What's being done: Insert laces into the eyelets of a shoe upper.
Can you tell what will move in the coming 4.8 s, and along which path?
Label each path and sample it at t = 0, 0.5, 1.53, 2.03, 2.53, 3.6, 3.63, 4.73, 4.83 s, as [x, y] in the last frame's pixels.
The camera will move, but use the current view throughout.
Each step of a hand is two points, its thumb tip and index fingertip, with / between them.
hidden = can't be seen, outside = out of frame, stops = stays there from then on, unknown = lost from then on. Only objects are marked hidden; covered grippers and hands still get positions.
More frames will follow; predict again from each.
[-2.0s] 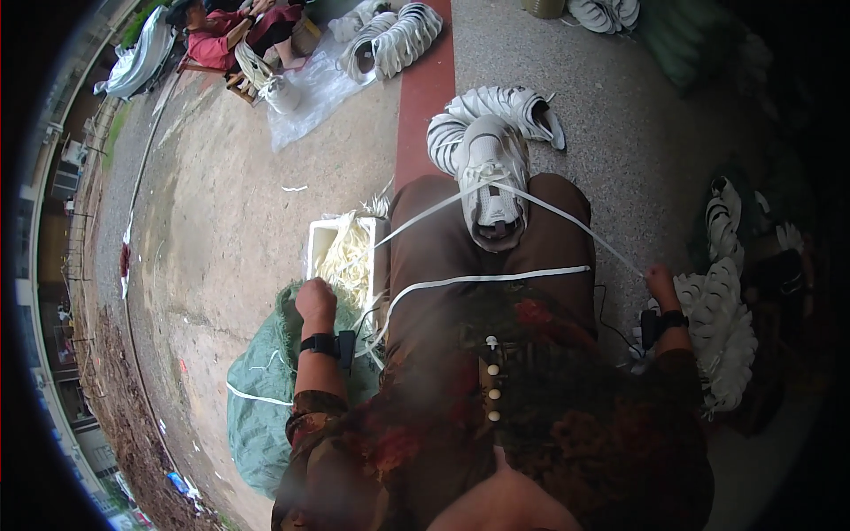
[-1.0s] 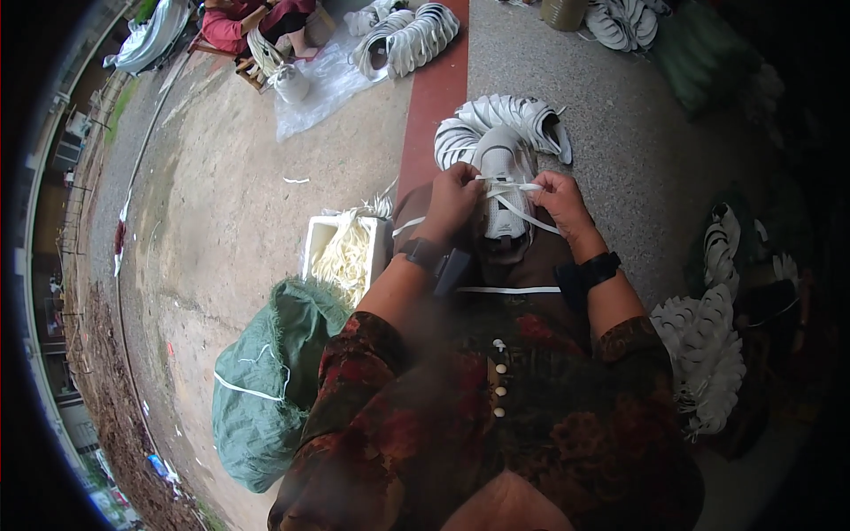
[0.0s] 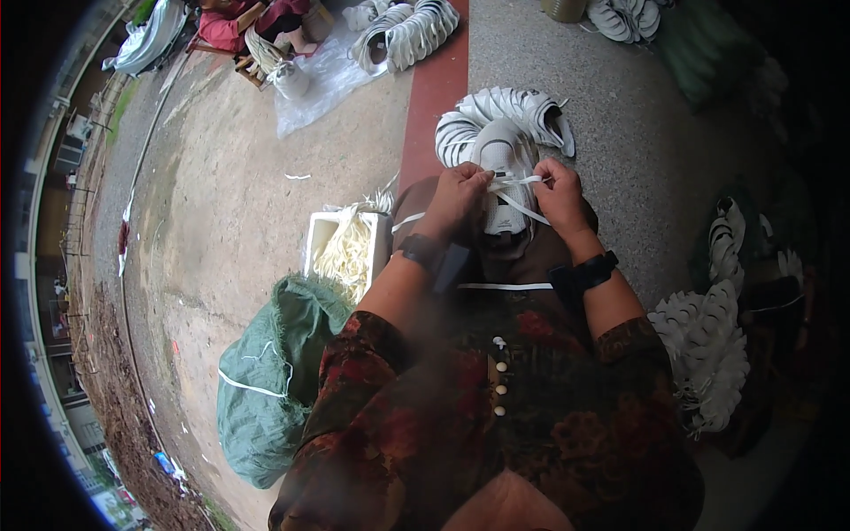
left hand: [487, 174]/[489, 188] [478, 175]/[479, 188] [413, 201]/[412, 200] [422, 205]/[413, 198] [486, 186]/[483, 176] [295, 284]/[295, 283] [296, 288]/[296, 288] [475, 186]/[470, 194] [474, 186]/[470, 194]
right hand: [530, 182]/[536, 182] [529, 185]/[528, 189] [535, 206]/[541, 199] [565, 213]/[571, 207] [517, 188]/[518, 175] [669, 290]/[669, 290] [668, 294]/[668, 294] [519, 178]/[530, 183] [520, 180]/[530, 183]

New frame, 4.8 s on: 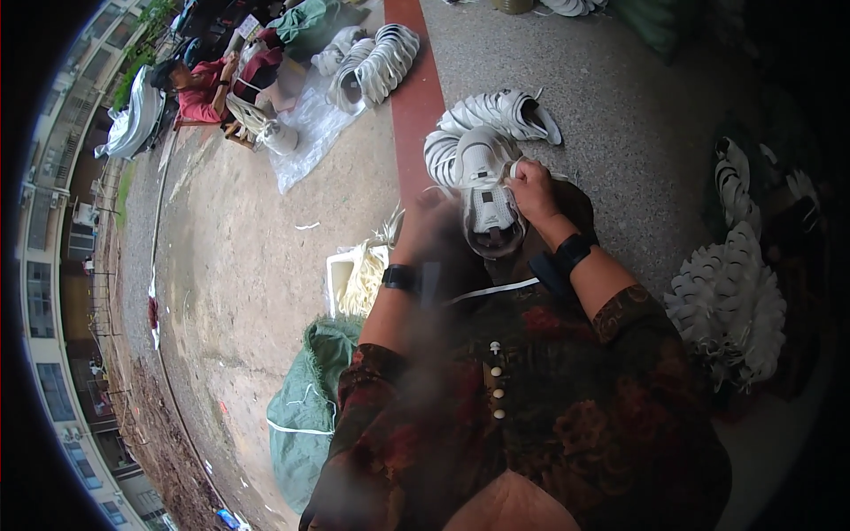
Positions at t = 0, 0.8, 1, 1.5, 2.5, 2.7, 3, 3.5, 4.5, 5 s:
flat white shoelace: [489, 182] [485, 179] [485, 178] [470, 182] [491, 186] [494, 182] [493, 178] [488, 185] [496, 185] [496, 184]
left hand: [460, 199]/[458, 208] [459, 190]/[460, 197] [461, 192]/[458, 200] [473, 203]/[464, 196] [491, 205]/[492, 195] [486, 200]/[487, 197] [502, 196]/[497, 198] [483, 217]/[481, 219] [477, 208]/[472, 209] [471, 204]/[466, 205]
right hand: [507, 182]/[517, 182] [509, 196]/[509, 192] [513, 191]/[510, 187] [490, 192]/[489, 189] [510, 196]/[511, 197] [508, 196]/[513, 193] [514, 193]/[515, 194] [497, 204]/[498, 201] [516, 204]/[518, 211] [517, 206]/[519, 211]

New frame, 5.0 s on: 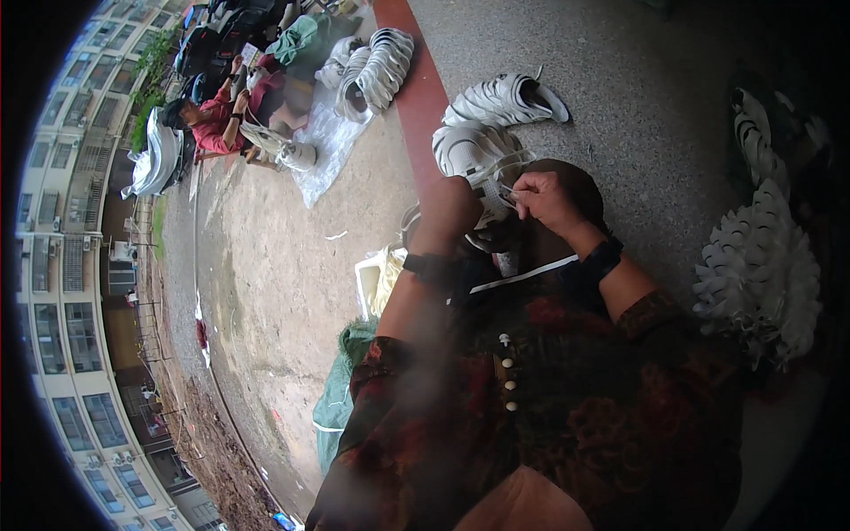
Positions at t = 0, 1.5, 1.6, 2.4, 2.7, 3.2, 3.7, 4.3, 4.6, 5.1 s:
left hand: [467, 200]/[463, 201] [471, 195]/[472, 193] [472, 195]/[473, 193] [473, 193]/[473, 196] [487, 191]/[486, 189] [485, 174]/[482, 177] [446, 177]/[448, 182] [442, 176]/[447, 184] [479, 203]/[479, 206] [483, 216]/[480, 215]
right hand: [512, 195]/[515, 201] [514, 191]/[513, 199] [514, 191]/[514, 199] [514, 192]/[512, 199] [517, 191]/[515, 198] [512, 192]/[513, 199] [497, 184]/[498, 187] stops

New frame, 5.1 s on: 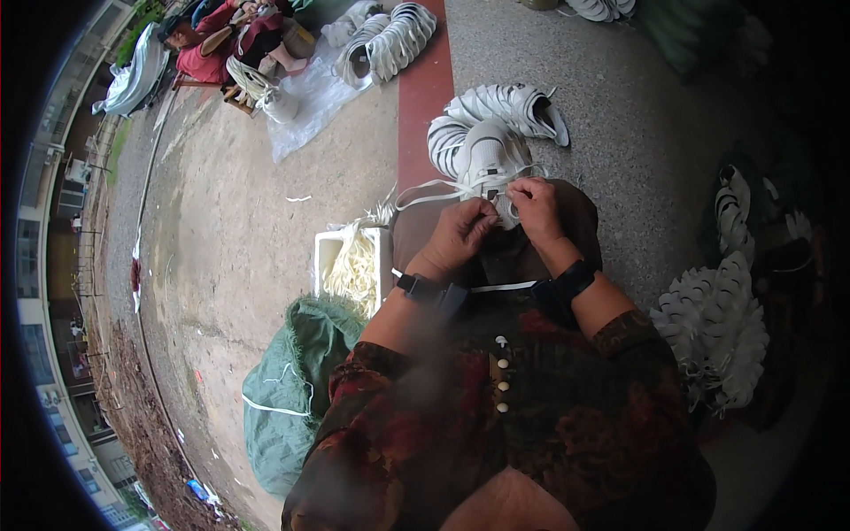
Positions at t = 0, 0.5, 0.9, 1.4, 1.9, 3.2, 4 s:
left hand: [494, 220]/[491, 219] [494, 226]/[492, 224] [493, 230]/[493, 226] [487, 219]/[485, 212] [473, 191]/[471, 190] [287, 256]/[288, 258] [458, 179]/[459, 180]
right hand: [510, 194]/[508, 194] [508, 200]/[507, 195] [501, 200]/[501, 198] [503, 197]/[505, 196] [503, 200]/[499, 193] [660, 226]/[664, 229] [510, 176]/[512, 180]

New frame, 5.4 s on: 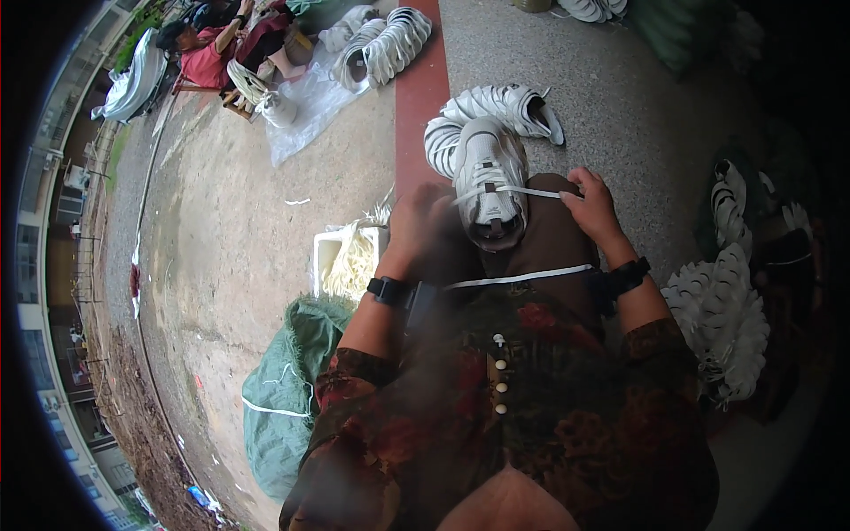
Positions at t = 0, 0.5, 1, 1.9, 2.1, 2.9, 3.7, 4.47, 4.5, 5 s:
left hand: [440, 199]/[434, 195] [477, 203]/[466, 187] [476, 195]/[470, 194] [482, 196]/[476, 195] [477, 196]/[472, 195] [480, 191]/[473, 192] [441, 215]/[435, 209] [471, 197]/[481, 184] [472, 196]/[481, 182] [480, 187]/[476, 186]
right hand: [568, 192]/[573, 179] [516, 192]/[516, 178] [501, 185]/[500, 181] [510, 159]/[511, 157] [505, 178]/[510, 180] [509, 167]/[510, 168] [512, 191]/[515, 177] [513, 188]/[518, 178] [511, 187]/[519, 178] [509, 174]/[515, 171]

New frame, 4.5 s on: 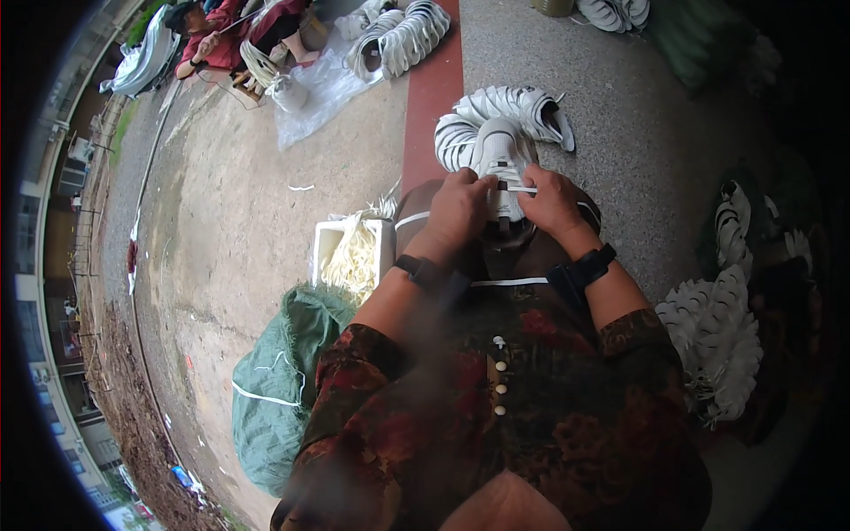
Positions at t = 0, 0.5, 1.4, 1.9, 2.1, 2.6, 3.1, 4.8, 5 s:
white shoe upper: [503, 182] [501, 181] [499, 183] [497, 183] [497, 183] [497, 183] [499, 183] [490, 169] [488, 170]
flat white shoelace: [506, 185] [503, 176] [501, 187] [499, 187] [496, 185] [504, 188] [503, 180] [470, 178] [468, 179]
left hand: [482, 197]/[492, 184] [491, 189]/[487, 187] [431, 209]/[432, 207] [339, 256]/[339, 258] [330, 283]/[330, 283] [435, 236]/[432, 239] [469, 195]/[466, 201] [470, 195]/[471, 192] [463, 195]/[463, 194]
right hand: [522, 191]/[531, 183] [521, 178]/[528, 175] [545, 208]/[534, 201] [646, 240]/[646, 240] [663, 267]/[663, 266] [588, 245]/[593, 247] [525, 187]/[536, 191] [476, 195]/[479, 193] [475, 201]/[479, 198]

